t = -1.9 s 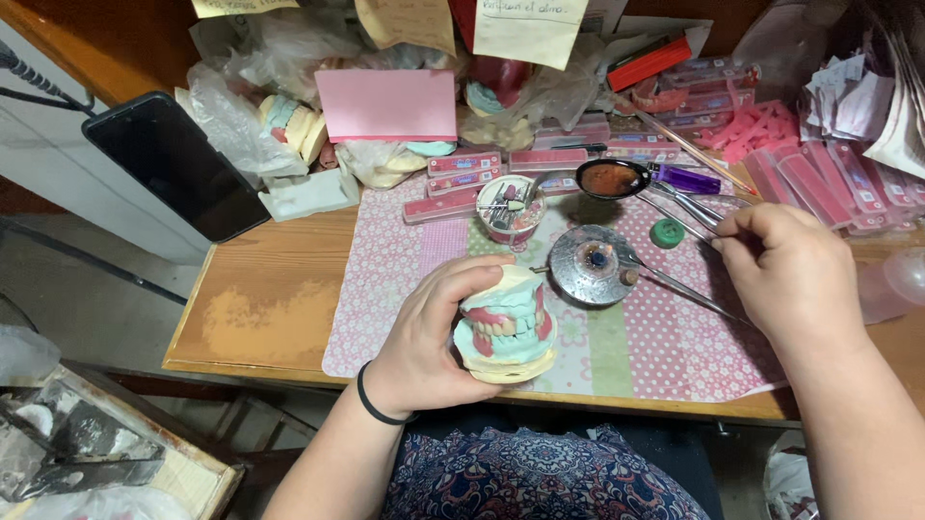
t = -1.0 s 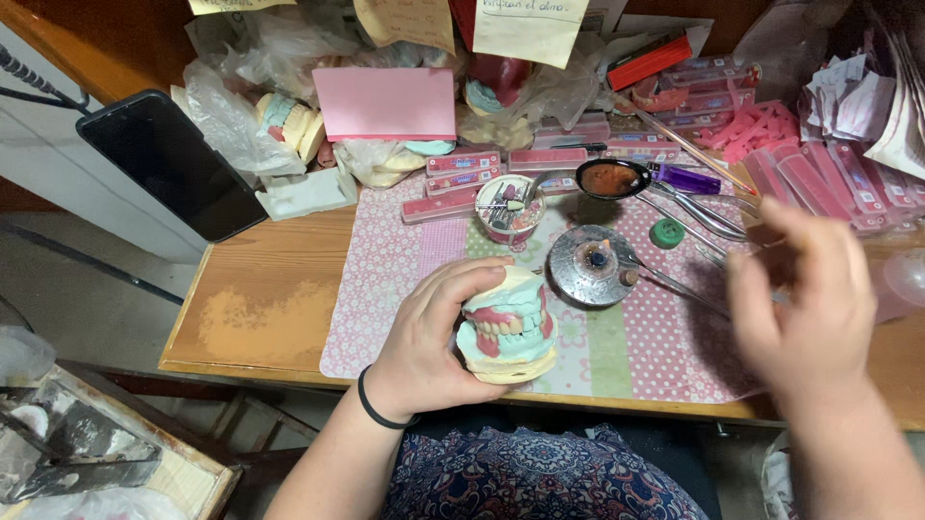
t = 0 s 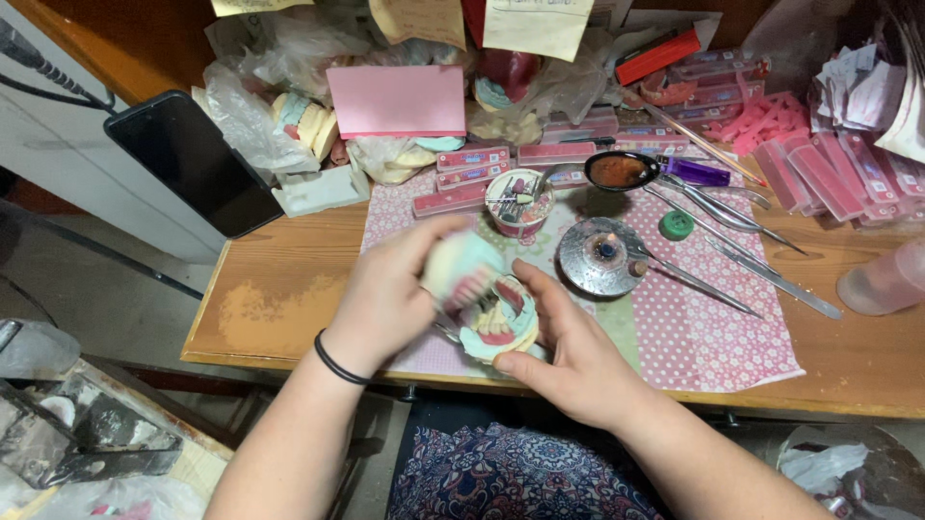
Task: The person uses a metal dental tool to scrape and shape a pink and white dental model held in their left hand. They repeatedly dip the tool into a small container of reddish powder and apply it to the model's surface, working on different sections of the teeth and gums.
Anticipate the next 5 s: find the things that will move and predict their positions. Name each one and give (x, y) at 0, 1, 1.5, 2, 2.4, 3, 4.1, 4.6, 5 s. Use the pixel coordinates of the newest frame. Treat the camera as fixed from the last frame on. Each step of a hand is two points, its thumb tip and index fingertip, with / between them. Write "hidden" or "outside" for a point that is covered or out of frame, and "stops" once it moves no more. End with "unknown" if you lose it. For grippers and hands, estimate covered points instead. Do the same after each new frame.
dental models on hinged metal articulator: (483, 298) (424, 259) stops
long steel wax spatula: (708, 231) (708, 231) (733, 227) (677, 296) (604, 387) (546, 411) (527, 411) (544, 380) (637, 378)
left hand: (472, 281)/(470, 223) (435, 276)/(382, 204) (430, 328)/(360, 243) (391, 367)/(339, 333) (490, 335)/(490, 299) (502, 324)/(504, 300) (500, 324)/(504, 303) (503, 326)/(507, 305) (513, 330)/(508, 302)
right hand: (497, 361)/(512, 268) (543, 327)/(551, 296) (762, 240)/(747, 231) (787, 226)/(777, 197) (562, 363)/(559, 351) (525, 372)/(554, 395) (511, 383)/(529, 390) (521, 359)/(541, 374) (584, 325)/(606, 342)

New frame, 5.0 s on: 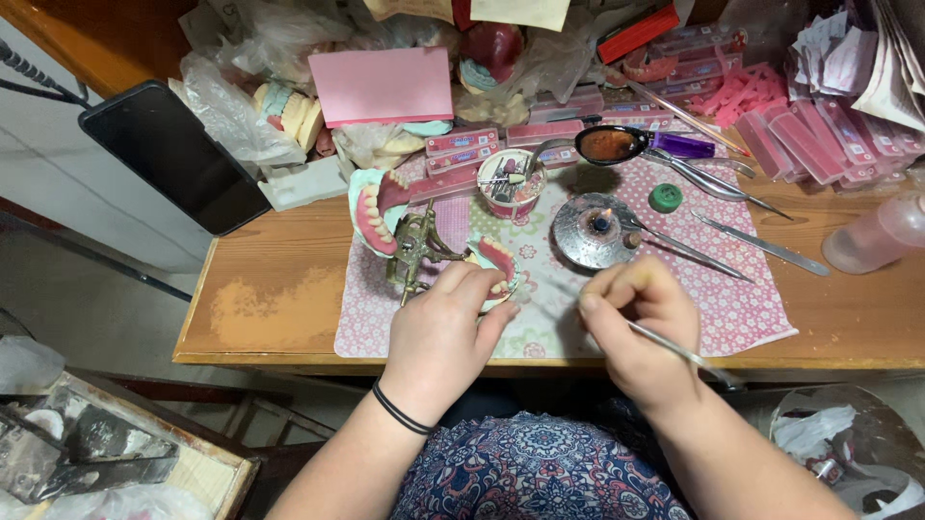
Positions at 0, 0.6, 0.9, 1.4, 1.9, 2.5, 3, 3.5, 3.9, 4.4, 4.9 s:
long steel wax spatula: (643, 332) (591, 338) (609, 333) (644, 329) (790, 191) (750, 204) stops
steel wax carver with dark tip: (695, 256) (695, 256) (695, 256) (695, 256) (695, 256) (688, 248) (683, 252) (678, 258) (685, 262) (683, 271) (581, 343)
left hand: (511, 308)/(505, 281) (504, 283)/(500, 273) (482, 295)/(475, 283) (347, 245)/(351, 245) (375, 231)/(367, 221) (404, 270)/(355, 166) (430, 237)/(429, 215) (431, 234)/(399, 204) (412, 303)/(316, 230) (512, 304)/(510, 259) (508, 297)/(506, 271)
right hand: (583, 296)/(605, 311) (543, 310)/(537, 302) (566, 299)/(550, 289) (616, 296)/(606, 271) (778, 213)/(787, 200) (706, 229)/(712, 220) (737, 232)/(710, 218) (647, 245)/(642, 223) (680, 249)/(655, 237) (681, 253)/(646, 236) (558, 334)/(550, 326)

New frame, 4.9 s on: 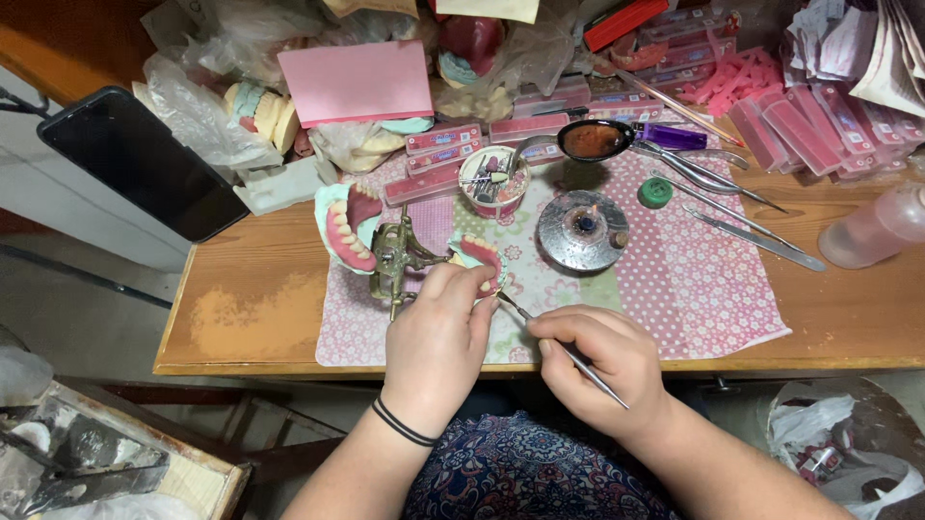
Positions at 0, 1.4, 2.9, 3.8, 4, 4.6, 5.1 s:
dental models on hinged metal articulator: (397, 253) (398, 251) (397, 253) (397, 252) (397, 251) (405, 241) (412, 234)
steel wax carver with dark tip: (567, 350) (554, 345) (599, 339) (578, 343) (577, 344) (585, 344) (591, 344)
left hand: (492, 302)/(489, 275) (490, 302)/(487, 273) (489, 304)/(480, 270) (488, 302)/(482, 276) (487, 303)/(481, 279) (477, 312)/(475, 294) (478, 315)/(477, 298)
right hand: (542, 342)/(534, 333) (544, 347)/(525, 335) (577, 323)/(561, 325) (556, 331)/(540, 327) (555, 332)/(539, 328) (561, 334)/(547, 327) (569, 332)/(555, 329)

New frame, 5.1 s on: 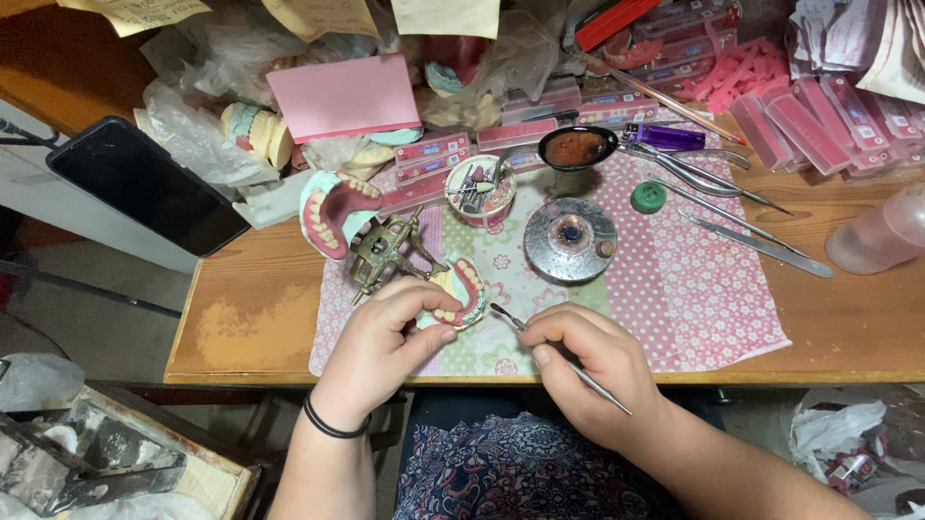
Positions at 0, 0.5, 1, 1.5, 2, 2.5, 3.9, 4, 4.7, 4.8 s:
dental models on hinged metal articulator: (389, 248) (388, 248) (394, 265) (399, 264) (395, 253) (399, 255) (388, 257) stops
steel wax carver with dark tip: (564, 360) (561, 352) (561, 350) (557, 350) (558, 349) (560, 348) (518, 378) (516, 377) (503, 373) (475, 337)
left hand: (455, 329)/(455, 311) (375, 258)/(311, 181) (361, 234)/(388, 212) (383, 239)/(389, 214) (371, 219)/(378, 203) (375, 227)/(367, 215) (464, 320)/(465, 294) stops
right hand: (540, 347)/(528, 344) (540, 341)/(528, 334) (539, 340)/(530, 328) (537, 339)/(528, 330) (535, 340)/(525, 331) (540, 337)/(530, 326) (501, 376)/(489, 361) (499, 375)/(488, 358) (479, 367)/(472, 354) (482, 364)/(481, 355)

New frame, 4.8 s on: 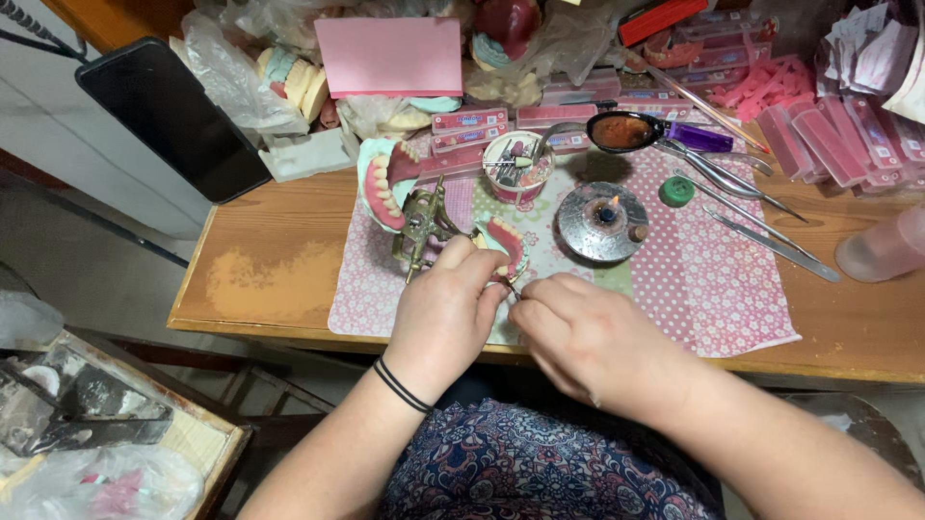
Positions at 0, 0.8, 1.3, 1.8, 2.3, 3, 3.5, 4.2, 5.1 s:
steel wax carver with dark tip: (522, 302) (551, 321) (609, 317) (575, 308) (576, 309) (645, 293) (668, 273) (573, 336) (546, 328)
left hand: (501, 293)/(509, 267) (503, 293)/(509, 270) (508, 273)/(508, 262) (445, 306)/(440, 287) (381, 232)/(374, 244) (448, 233)/(390, 160) (428, 245)/(365, 179) (505, 289)/(502, 245) (509, 282)/(505, 254)
right hand: (528, 328)/(525, 321) (522, 314)/(516, 309) (579, 290)/(561, 297) (553, 306)/(543, 297) (552, 306)/(545, 302) (621, 276)/(625, 262) (642, 264)/(646, 242) (543, 328)/(547, 307) (533, 326)/(538, 322)

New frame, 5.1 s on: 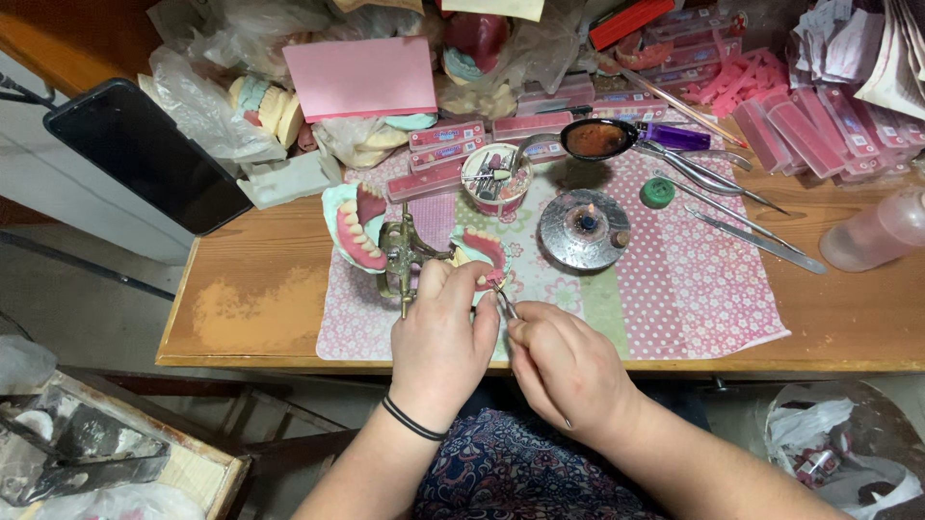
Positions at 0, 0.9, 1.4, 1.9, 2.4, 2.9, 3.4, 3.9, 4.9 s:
steel wax carver with dark tip: (529, 345) (530, 343) (532, 343) (545, 350) (531, 355) (521, 353) (515, 344) (516, 341) (513, 326)

